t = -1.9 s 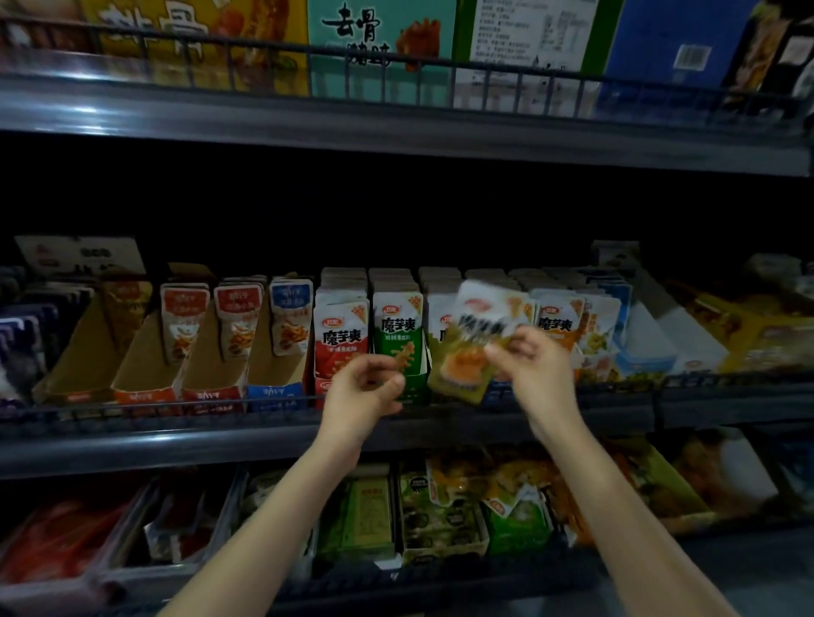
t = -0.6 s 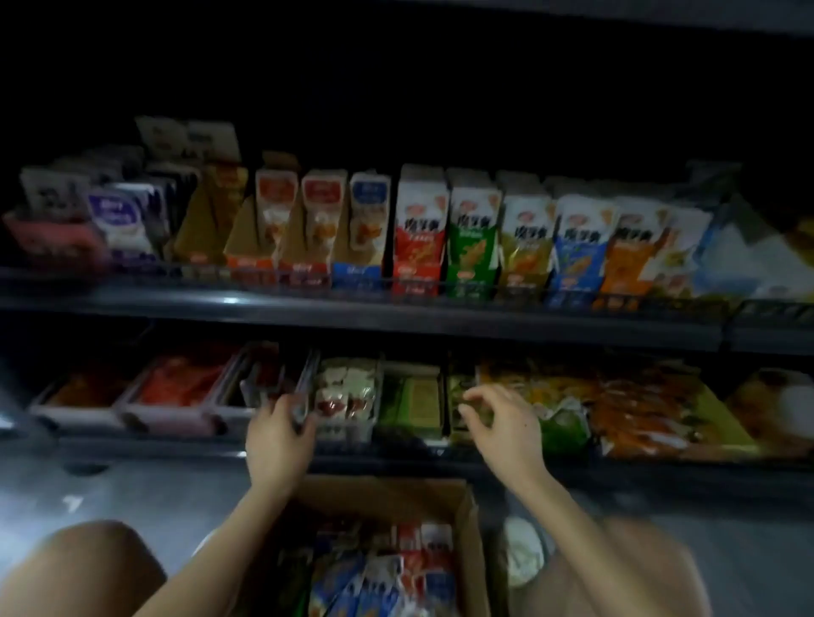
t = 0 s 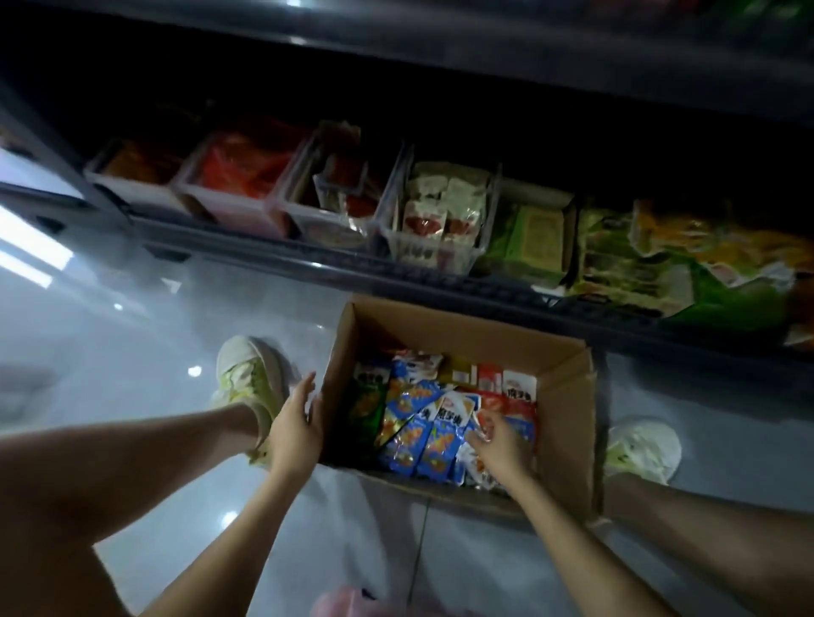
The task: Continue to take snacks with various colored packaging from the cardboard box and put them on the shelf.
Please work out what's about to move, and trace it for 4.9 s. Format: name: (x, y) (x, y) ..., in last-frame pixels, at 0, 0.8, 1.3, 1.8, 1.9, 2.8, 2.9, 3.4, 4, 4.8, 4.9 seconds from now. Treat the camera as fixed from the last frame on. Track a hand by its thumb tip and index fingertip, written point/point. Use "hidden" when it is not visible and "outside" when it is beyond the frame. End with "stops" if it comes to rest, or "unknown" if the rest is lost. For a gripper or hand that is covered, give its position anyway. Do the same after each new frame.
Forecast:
bunch of blue snack pouches: (444, 436) (409, 441) (458, 422) (388, 445) (374, 450) (304, 386) (305, 386) (306, 385) (413, 358) outside outside
blue snack pouch: (413, 398) (413, 398) (413, 398) (413, 398) (413, 398) (413, 398) (414, 395) (440, 409) (493, 356) outside outside
left hand: (317, 394)/(310, 373) (311, 421)/(318, 378) (318, 397)/(326, 390) (377, 408)/(374, 394) (385, 426)/(381, 404) (310, 374)/(291, 354) (309, 375)/(291, 354) (311, 373)/(291, 353) (421, 346)/(401, 306) outside outside
right hand: (464, 433)/(475, 414) (412, 421)/(430, 412) (474, 414)/(485, 397) (413, 419)/(415, 390) (400, 424)/(400, 395) (431, 404)/(446, 395) (415, 393)/(436, 392) (435, 405)/(477, 386) (499, 367)/(504, 331) outside outside

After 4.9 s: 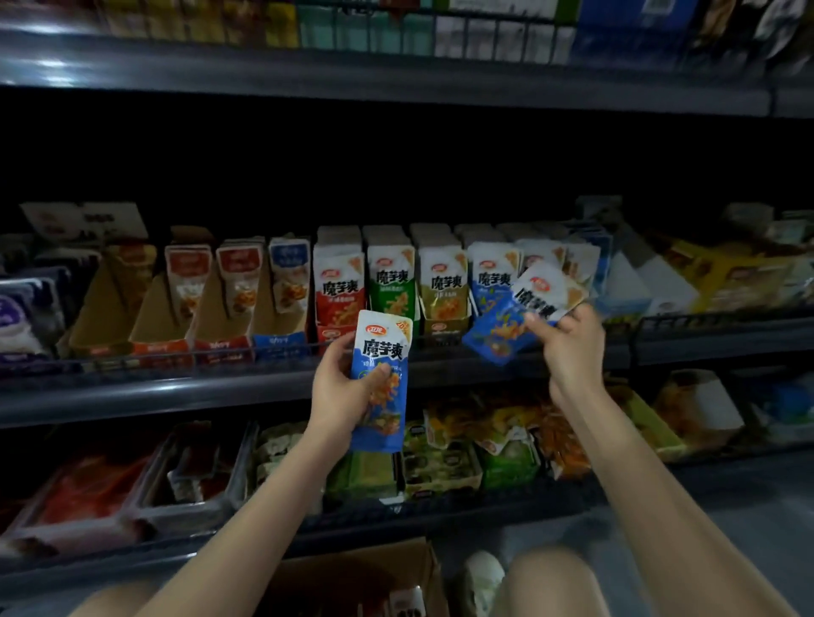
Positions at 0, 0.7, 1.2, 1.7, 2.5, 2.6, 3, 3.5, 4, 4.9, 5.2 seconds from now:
bunch of blue snack pouches: (380, 380) (411, 313) (456, 336) (522, 264) (500, 289) (500, 288) (501, 289) (501, 288) (499, 295) stops
blue snack pouch: (521, 313) (495, 290) (480, 274) (480, 274) (480, 274) (480, 274) (480, 274) (480, 274) (480, 274) hidden hidden
open cardboard box: (354, 585) (354, 585) (354, 585) (354, 585) (354, 585) (354, 585) (354, 585) (354, 585) (354, 585) outside outside
left hand: (387, 362)/(364, 334) (417, 297)/(391, 271) (466, 329)/(449, 290) (375, 334)/(354, 309) (362, 339)/(349, 338) (363, 339)/(349, 336) (353, 318)/(333, 284) (351, 316)/(336, 281) (287, 409)/(279, 393) outside outside
right hand: (527, 312)/(547, 309) (496, 290)/(515, 281) (469, 312)/(464, 307) (543, 255)/(545, 246) (511, 275)/(522, 274) (511, 277)/(520, 279) (524, 284)/(542, 275) (495, 289)/(511, 280) (413, 400)/(416, 391) outside outside

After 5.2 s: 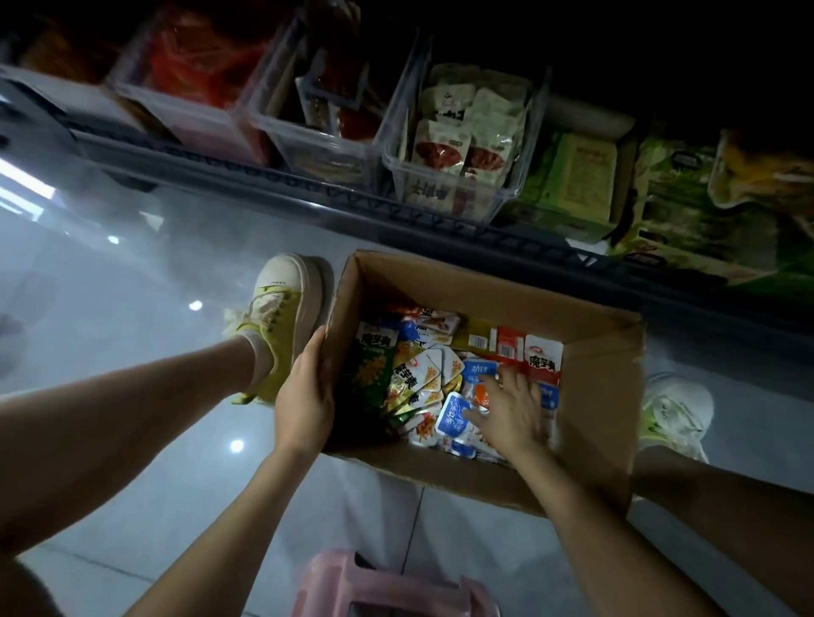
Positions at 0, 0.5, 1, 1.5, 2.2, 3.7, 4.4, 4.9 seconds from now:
bunch of yellow snack pouches: (413, 378) (414, 379) (419, 386) (457, 404) (296, 366) outside hidden hidden
left hand: (322, 370)/(321, 325) (326, 357)/(322, 325) (328, 357)/(323, 326) (444, 379)/(427, 335) (290, 360)/(279, 346) unknown
right hand: (463, 407)/(481, 372) (410, 376)/(437, 359) (438, 374)/(437, 376) (478, 364)/(480, 352) (458, 397)/(462, 374) unknown

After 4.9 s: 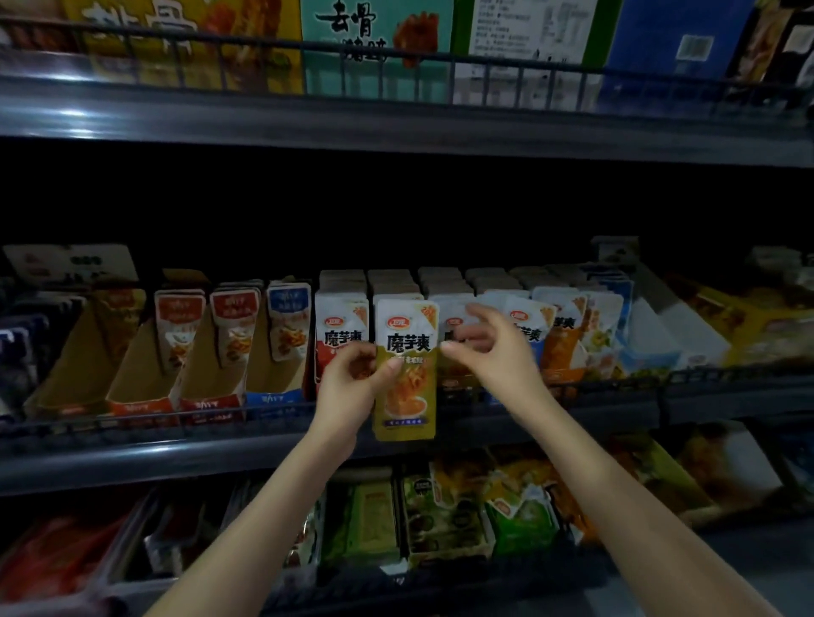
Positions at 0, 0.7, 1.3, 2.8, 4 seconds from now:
bunch of yellow snack pouches: (406, 369) (477, 334) (461, 348) hidden hidden
left hand: (399, 357)/(389, 358) (345, 380)/(307, 365) (345, 379)/(310, 362) outside outside
right hand: (444, 340)/(463, 308) (487, 326)/(497, 306) (471, 346)/(496, 326) outside outside

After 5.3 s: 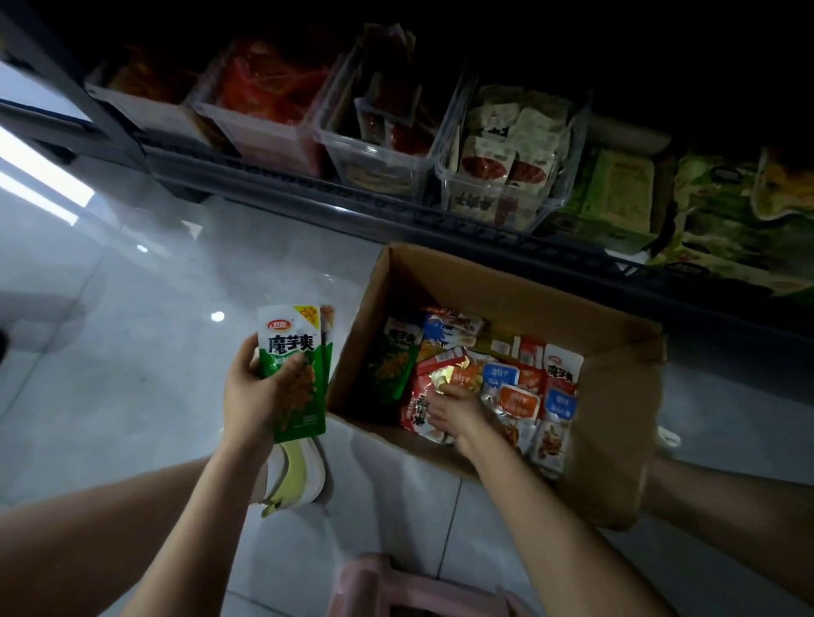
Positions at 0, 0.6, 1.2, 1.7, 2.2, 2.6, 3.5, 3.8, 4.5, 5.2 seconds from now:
bunch of green snack pouches: (295, 371) (284, 361) (370, 349) (585, 206) outside outside outside outside outside hidden
bunch of green snack pouches: (394, 360) (394, 360) (533, 325) (749, 247) outside hidden hidden hidden hidden hidden
left hand: (303, 357)/(289, 337) (293, 342)/(280, 325) (377, 329)/(362, 310) (691, 207)/(626, 130) outside unknown
right hand: (426, 393)/(434, 385) (394, 387)/(400, 384) (534, 368)/(535, 355) (694, 356)/(729, 248) outside unknown

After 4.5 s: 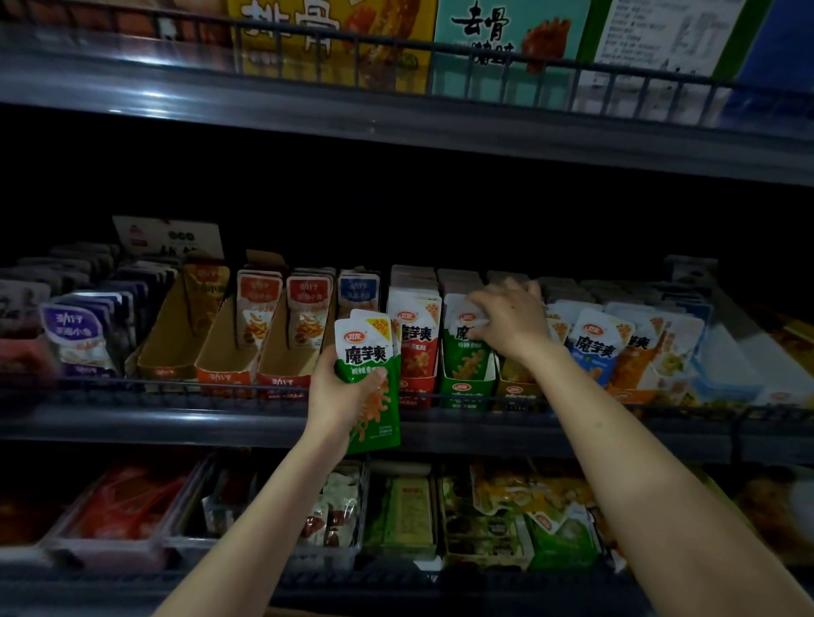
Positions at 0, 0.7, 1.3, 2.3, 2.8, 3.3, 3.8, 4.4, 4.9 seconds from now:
bunch of green snack pouches: (369, 380) (421, 393) (481, 327) (468, 346) (472, 347) (472, 347) hidden hidden hidden
bunch of green snack pouches: (467, 338) (472, 317) hidden hidden hidden hidden hidden hidden hidden
left hand: (384, 365)/(361, 341) (442, 388)/(423, 350) (350, 389)/(318, 367) (344, 409)/(324, 373) (350, 408)/(326, 365) outside outside outside outside
right hand: (466, 320)/(465, 288) (434, 362)/(448, 326) (492, 305)/(502, 298) (470, 332)/(467, 287) (483, 372)/(489, 333) outside/(388, 616) outside outside outside

